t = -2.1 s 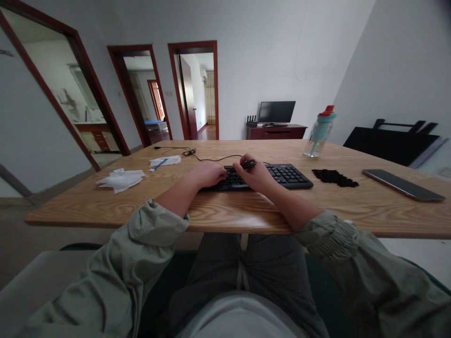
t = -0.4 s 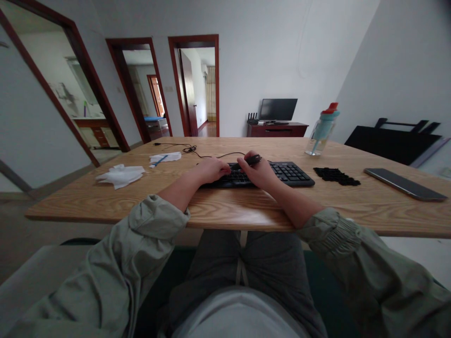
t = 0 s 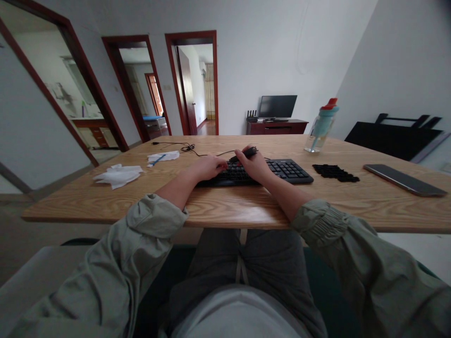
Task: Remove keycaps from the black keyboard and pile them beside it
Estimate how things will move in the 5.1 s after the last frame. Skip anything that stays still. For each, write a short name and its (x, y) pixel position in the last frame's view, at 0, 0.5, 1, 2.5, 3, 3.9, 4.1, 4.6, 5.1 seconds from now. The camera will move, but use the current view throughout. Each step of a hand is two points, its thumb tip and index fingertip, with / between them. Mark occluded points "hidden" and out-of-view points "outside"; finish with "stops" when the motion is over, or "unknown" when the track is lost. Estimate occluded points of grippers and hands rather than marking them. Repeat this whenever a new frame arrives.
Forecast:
black keycap puller brush tool: (245, 154) (249, 158) (248, 158) (234, 153) (231, 153) (204, 137) (203, 137) (208, 138) (209, 141)
black keycap: hidden hidden hidden hidden hidden (232, 172) (234, 173) (285, 178) (343, 184)
left hand: (225, 169)/(227, 170) (225, 171)/(227, 174) (225, 171)/(227, 174) (227, 161)/(228, 156) (225, 159)/(225, 156) (206, 146)/(208, 142) (205, 145)/(207, 142) (209, 147)/(209, 145) (210, 148)/(212, 145)
right hand: (236, 151)/(240, 157) (237, 157)/(242, 162) (237, 157)/(242, 161) (232, 173)/(227, 171) (229, 173)/(223, 173) (228, 174)/(221, 171) (229, 177)/(225, 173) (311, 154)/(316, 154) (344, 188)/(344, 186)

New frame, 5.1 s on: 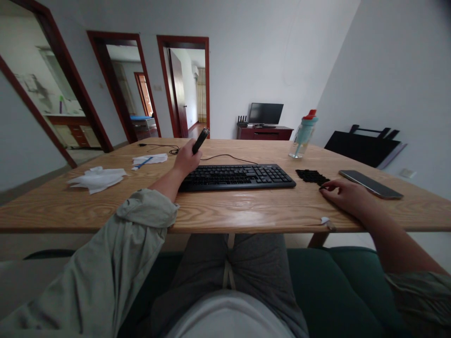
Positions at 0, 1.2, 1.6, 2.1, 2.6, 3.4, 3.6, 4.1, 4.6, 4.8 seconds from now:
black keycap puller brush tool: (197, 145) (200, 144) (200, 144) (204, 149) (220, 151) (226, 157) stops
left hand: (198, 152)/(200, 149) (199, 153)/(202, 148) (199, 153)/(201, 147) (203, 155)/(201, 153) (214, 166)/(220, 155) (210, 174)/(211, 171) (210, 174)/(209, 170) (206, 173)/(209, 170) (207, 170)/(209, 168) (214, 173)/(214, 164)
right hand: (322, 192)/(323, 191) (321, 189)/(319, 189) (321, 188)/(317, 185) (324, 187)/(321, 180) (210, 155)/(209, 150) (219, 152)/(222, 165) (219, 153)/(221, 164) (219, 154)/(222, 165) (219, 152)/(222, 165) (222, 149)/(223, 162)

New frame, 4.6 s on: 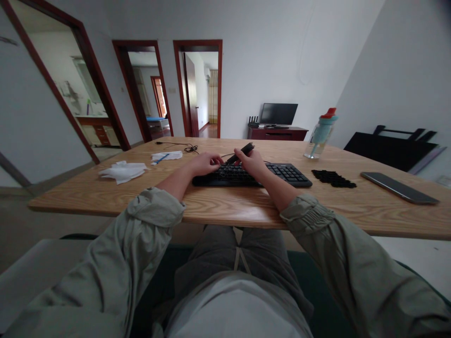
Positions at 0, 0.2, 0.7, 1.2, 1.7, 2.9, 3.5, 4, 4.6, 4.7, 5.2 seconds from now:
left hand: (221, 166)/(223, 165) (228, 169)/(228, 161) stops
right hand: (234, 149)/(236, 162) (236, 146)/(237, 159) (239, 146)/(240, 158) (240, 144)/(240, 157) (240, 144)/(241, 157) (240, 148)/(241, 158) (240, 147)/(240, 158) (240, 148)/(240, 158) (244, 144)/(242, 156) stops

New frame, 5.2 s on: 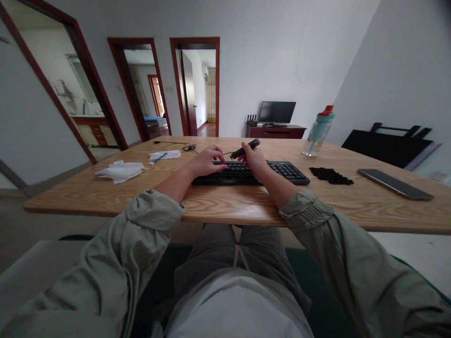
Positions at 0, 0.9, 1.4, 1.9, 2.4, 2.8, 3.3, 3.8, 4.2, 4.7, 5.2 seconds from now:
black keycap puller brush tool: (245, 148) (238, 149) (241, 154) (241, 154) (238, 153) (238, 155) (234, 155) (236, 155) (238, 156) (237, 155) (239, 158)
left hand: (227, 168)/(224, 165) (226, 165)/(228, 153) (220, 159)/(219, 158) (220, 162)/(219, 161) (220, 170)/(218, 167) (220, 170)/(220, 170) (219, 171)/(220, 171) stops
right hand: (242, 141)/(241, 153) (232, 148)/(232, 153) (232, 147)/(232, 156) (233, 146)/(234, 159) (231, 145)/(235, 160) (230, 152)/(233, 160) (222, 152)/(231, 162) (225, 152)/(233, 161) (227, 155)/(232, 160) (228, 152)/(233, 159) (228, 158)/(234, 162)

